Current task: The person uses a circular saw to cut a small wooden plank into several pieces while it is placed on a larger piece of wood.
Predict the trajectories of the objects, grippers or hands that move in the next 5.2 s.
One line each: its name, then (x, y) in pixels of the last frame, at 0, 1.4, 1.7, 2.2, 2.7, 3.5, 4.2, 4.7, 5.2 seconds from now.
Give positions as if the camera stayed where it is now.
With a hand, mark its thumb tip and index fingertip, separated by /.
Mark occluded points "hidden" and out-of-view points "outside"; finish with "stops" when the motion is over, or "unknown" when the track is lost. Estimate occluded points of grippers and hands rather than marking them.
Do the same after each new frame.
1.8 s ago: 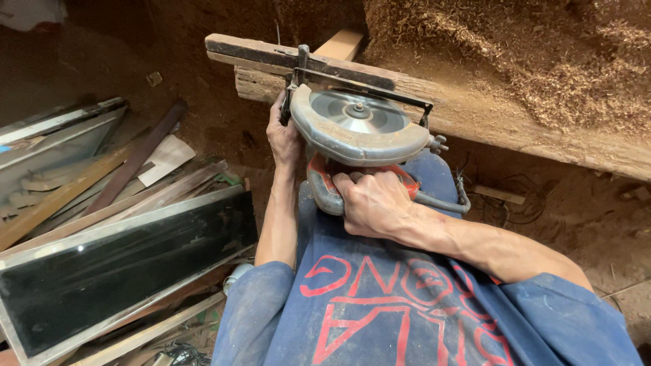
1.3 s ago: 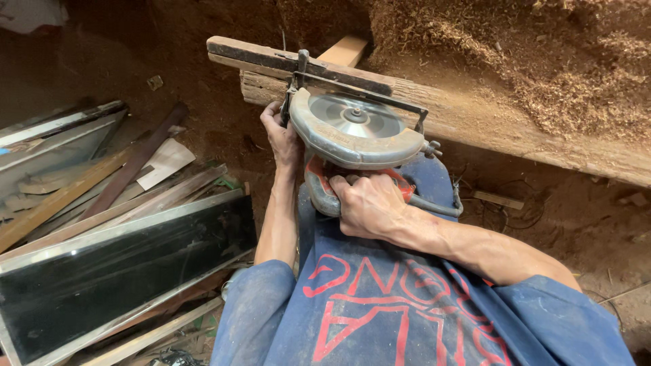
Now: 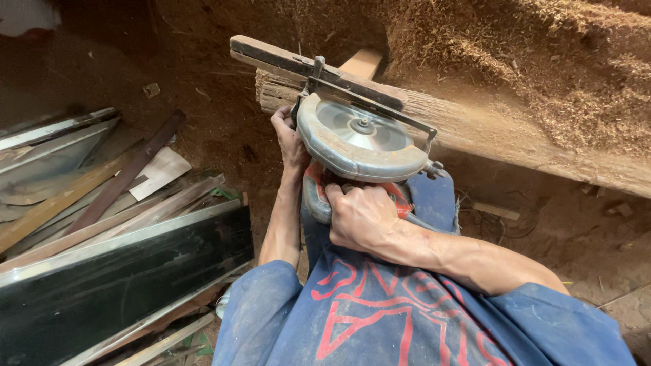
gray and orange circular saw: (356, 144) (363, 144) (366, 144) (363, 144) (335, 138) (484, 125) (390, 138) (358, 151) (355, 151)
left hand: (306, 114)/(288, 108) (325, 116)/(303, 105) (326, 116)/(306, 105) (323, 115)/(302, 104) (266, 113)/(241, 105) (291, 123)/(284, 116) (292, 133)/(291, 127) (303, 128)/(296, 126) (299, 126)/(294, 126)
right hand: (342, 216)/(336, 191) (342, 210)/(342, 192) (342, 210)/(343, 192) (342, 210)/(341, 193) (348, 220)/(329, 188) (465, 162)/(473, 136) (396, 217)/(385, 181) (346, 221)/(344, 201) (342, 223)/(341, 201)

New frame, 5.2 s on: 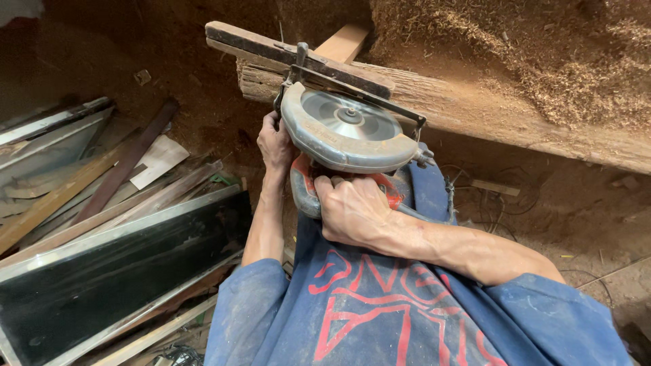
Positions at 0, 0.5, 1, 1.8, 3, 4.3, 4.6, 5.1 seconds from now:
gray and orange circular saw: (344, 135) (341, 136) (342, 137) (335, 131) (377, 128) (560, 84) (563, 81) (556, 80)
small light-brown wooden plank: (341, 46) (341, 46) (341, 46) (341, 46) (341, 46) (392, 34) (392, 24) (376, 59)
left hand: (285, 112)/(281, 112) (284, 113)/(281, 113) (288, 113)/(282, 111) (283, 110)/(275, 108) (292, 127)/(289, 115) (350, 78)/(364, 65) (344, 78)/(355, 63) (330, 111)/(309, 90)
right hand: (333, 211)/(330, 188) (327, 211)/(324, 190) (323, 211)/(321, 190) (321, 207)/(318, 187) (415, 217)/(394, 175) (539, 142)/(540, 115) (541, 142)/(541, 116) (532, 132)/(541, 107)

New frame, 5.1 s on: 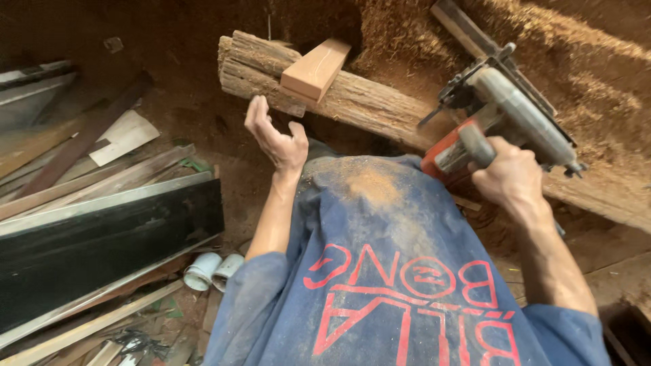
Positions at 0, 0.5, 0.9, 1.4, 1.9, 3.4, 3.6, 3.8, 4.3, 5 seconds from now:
gray and orange circular saw: (496, 120) (409, 153) (336, 163) (327, 163) (322, 161) (330, 161) (331, 161) (334, 161) (338, 161) (332, 161)
left hand: (288, 118)/(265, 97) (275, 138)/(265, 121) (281, 125)/(260, 99) (268, 125)/(253, 101) (264, 124)/(257, 103) (280, 119)/(262, 108) (283, 119)/(265, 109) (287, 118)/(270, 108) (293, 118)/(276, 108) (285, 120)/(266, 109)
right hand: (471, 165)/(482, 142) (399, 221)/(403, 190) (323, 241)/(309, 207) (311, 241)/(311, 219) (309, 238)/(306, 219) stops

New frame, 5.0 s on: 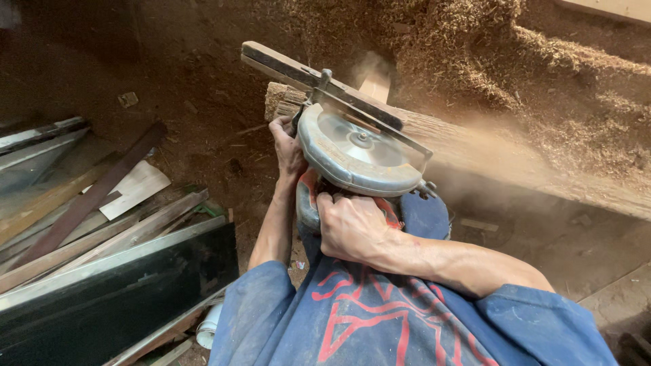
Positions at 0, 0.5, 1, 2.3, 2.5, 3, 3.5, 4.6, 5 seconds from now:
gray and orange circular saw: (353, 157) (335, 148) (393, 154) (297, 164) (297, 164) (297, 163) (299, 163) (450, 168) (498, 153)
small light-brown wooden plank: (374, 86) (374, 86) (374, 86) (374, 86) (374, 86) (374, 86) (374, 86) (318, 120) (306, 92)
left hand: (307, 124)/(288, 117) (267, 132)/(240, 113) (236, 154)/(228, 145) (251, 138)/(243, 136) (247, 137)/(242, 135) (248, 135)/(243, 132) (253, 138)/(247, 133) (289, 138)/(289, 103) (296, 114)/(281, 100)
right hand: (332, 225)/(332, 207) (363, 232)/(340, 193) (383, 209)/(389, 174) (279, 237)/(277, 214) (279, 237)/(276, 213) (276, 234)/(274, 213) (275, 237)/(274, 214) (455, 232)/(458, 198) (491, 197)/(500, 176)

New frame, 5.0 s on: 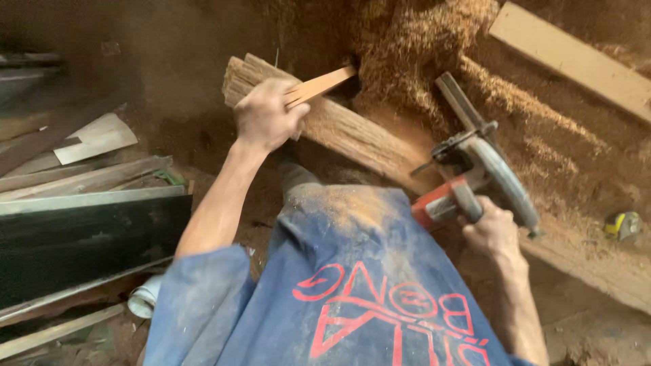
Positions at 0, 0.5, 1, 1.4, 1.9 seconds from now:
small light-brown wooden plank: (317, 86) (292, 113) (305, 45) (312, 37) (305, 98)
left hand: (298, 108)/(287, 91) (277, 184)/(260, 170) (307, 70)/(275, 37) (311, 4)/outside (311, 103)/(271, 97)
right hand: (462, 217)/(471, 199) (455, 218)/(463, 204) (455, 226)/(464, 212) stops

